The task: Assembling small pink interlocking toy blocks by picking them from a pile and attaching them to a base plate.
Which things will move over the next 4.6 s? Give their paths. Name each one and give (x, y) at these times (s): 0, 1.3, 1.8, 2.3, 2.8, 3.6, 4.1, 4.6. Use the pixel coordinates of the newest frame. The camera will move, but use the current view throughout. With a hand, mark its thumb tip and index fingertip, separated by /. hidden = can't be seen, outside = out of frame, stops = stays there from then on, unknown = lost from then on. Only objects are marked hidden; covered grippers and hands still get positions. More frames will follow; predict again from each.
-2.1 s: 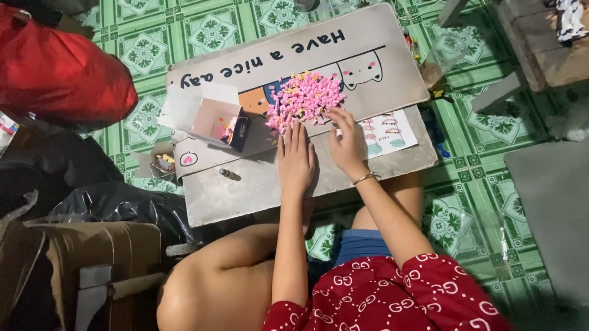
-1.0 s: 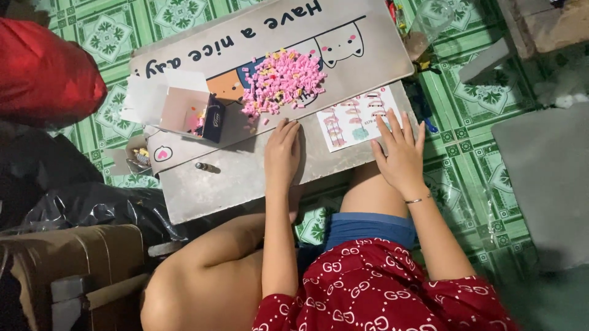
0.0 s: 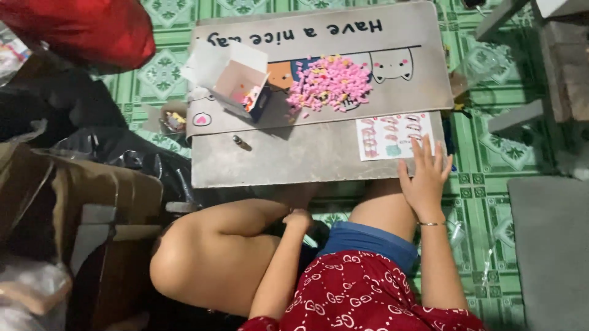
small yellow block: hidden hidden hidden hidden hidden (412, 130) (412, 135) (394, 129)
left hand: (308, 217)/(301, 217) (330, 118)/(328, 96) (323, 117)/(317, 105) (326, 116)/(324, 99) (305, 117)/(297, 95) (309, 113)/(304, 107) (308, 111)/(305, 105) (311, 107)/(310, 106)
right hand: (401, 161)/(412, 140) (367, 133)/(374, 119) (347, 102)/(346, 101) (402, 137)/(402, 129) (405, 135)/(407, 128) (412, 134)/(414, 127) (415, 139)/(414, 128) (392, 145)/(395, 142)

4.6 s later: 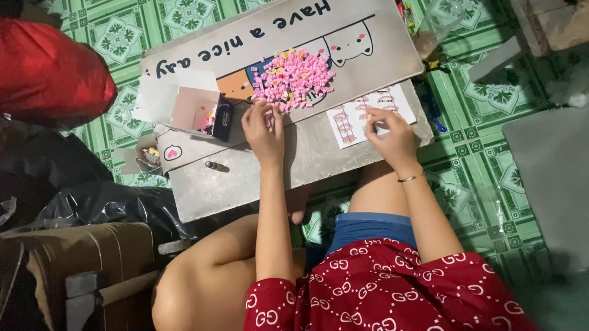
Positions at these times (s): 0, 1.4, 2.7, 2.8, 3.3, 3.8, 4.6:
small yellow block: (364, 108) (334, 139) (317, 144) stops
left hand: (274, 108)/(271, 107) (313, 151)/(315, 146) (314, 147)/(313, 143) (315, 147)/(313, 143) (316, 148)/(314, 144) stops
right hand: (368, 124)/(369, 122) (338, 144)/(333, 136) (319, 146)/(317, 141) (319, 146)/(316, 142) (319, 145)/(318, 143) (322, 141)/(321, 146) (316, 93)/(309, 96)

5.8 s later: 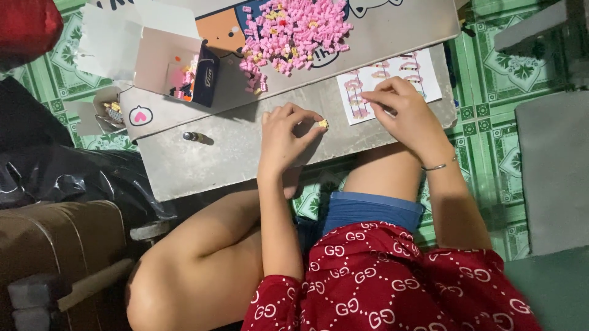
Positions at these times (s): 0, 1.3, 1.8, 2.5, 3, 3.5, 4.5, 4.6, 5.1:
small pink block: (362, 96) (327, 120) stops
small pink block: hidden hidden hidden hidden (358, 61) (362, 75) (360, 86) stops
right hand: (373, 103)/(364, 98) (330, 122)/(330, 119) (330, 121)/(329, 119) (341, 70)/(337, 53) (362, 64)/(359, 64) (369, 80)/(363, 69) (366, 92)/(362, 86) (367, 92)/(365, 86) (364, 91)/(366, 82)

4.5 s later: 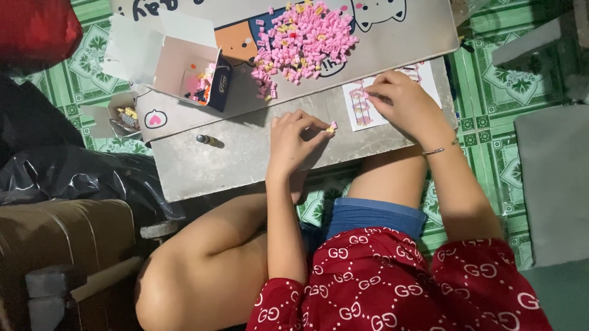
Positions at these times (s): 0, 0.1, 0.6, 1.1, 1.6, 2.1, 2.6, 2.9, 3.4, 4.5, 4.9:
small pink block: (365, 95) (366, 95) (366, 93) (337, 119) stops
right hand: (371, 100)/(367, 94) (372, 100)/(370, 95) (369, 99)/(371, 91) (340, 121)/(337, 117) (338, 123)/(336, 119) (339, 122)/(338, 119) (342, 118)/(342, 120) (337, 112)/(339, 116) (319, 76)/(318, 73) (364, 112)/(361, 111) (365, 118)/(364, 117)

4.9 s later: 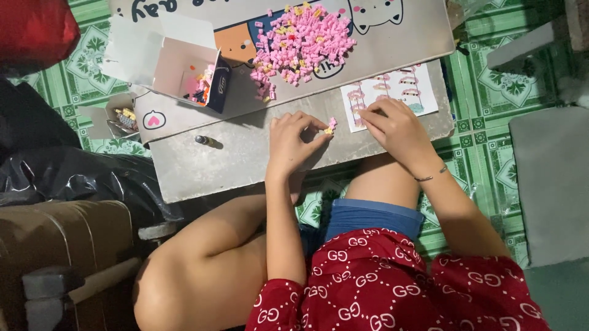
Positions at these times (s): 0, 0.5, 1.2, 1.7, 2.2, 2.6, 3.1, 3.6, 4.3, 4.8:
small pink block: (359, 113) (356, 118) (340, 119) (340, 120) (338, 121) (337, 117) (330, 115) (332, 118) stops
small pink block: hidden hidden hidden hidden hidden hidden hidden (371, 84) (370, 111) (335, 125)
left hand: (332, 136)/(324, 129) (333, 137)/(329, 121) (332, 136)/(330, 127) (331, 136)/(329, 126) (332, 138)/(329, 127) (332, 132)/(327, 130) (336, 137)/(322, 128) (331, 133)/(332, 113) (334, 139)/(331, 116) (330, 141)/(331, 121)
right hand: (363, 118)/(361, 118) (363, 122)/(359, 120) (343, 123)/(342, 117) (343, 123)/(342, 118) (342, 123)/(346, 126) (342, 74)/(340, 63) (348, 64)/(342, 64) (377, 85)/(368, 81) (374, 113)/(370, 111) (340, 125)/(335, 125)

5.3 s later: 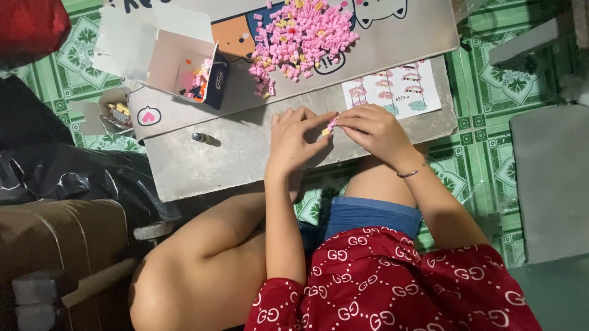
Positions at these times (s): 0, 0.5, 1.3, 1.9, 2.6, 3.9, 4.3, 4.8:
small pink block: hidden hidden hidden hidden hidden hidden (353, 72) (360, 115)
right hand: (341, 125)/(336, 125) (339, 125)/(337, 124) (340, 124)/(338, 122) (413, 81)/(404, 73) (408, 82)/(399, 76) (338, 52)/(341, 47) (351, 76)/(359, 54) (361, 121)/(359, 112)

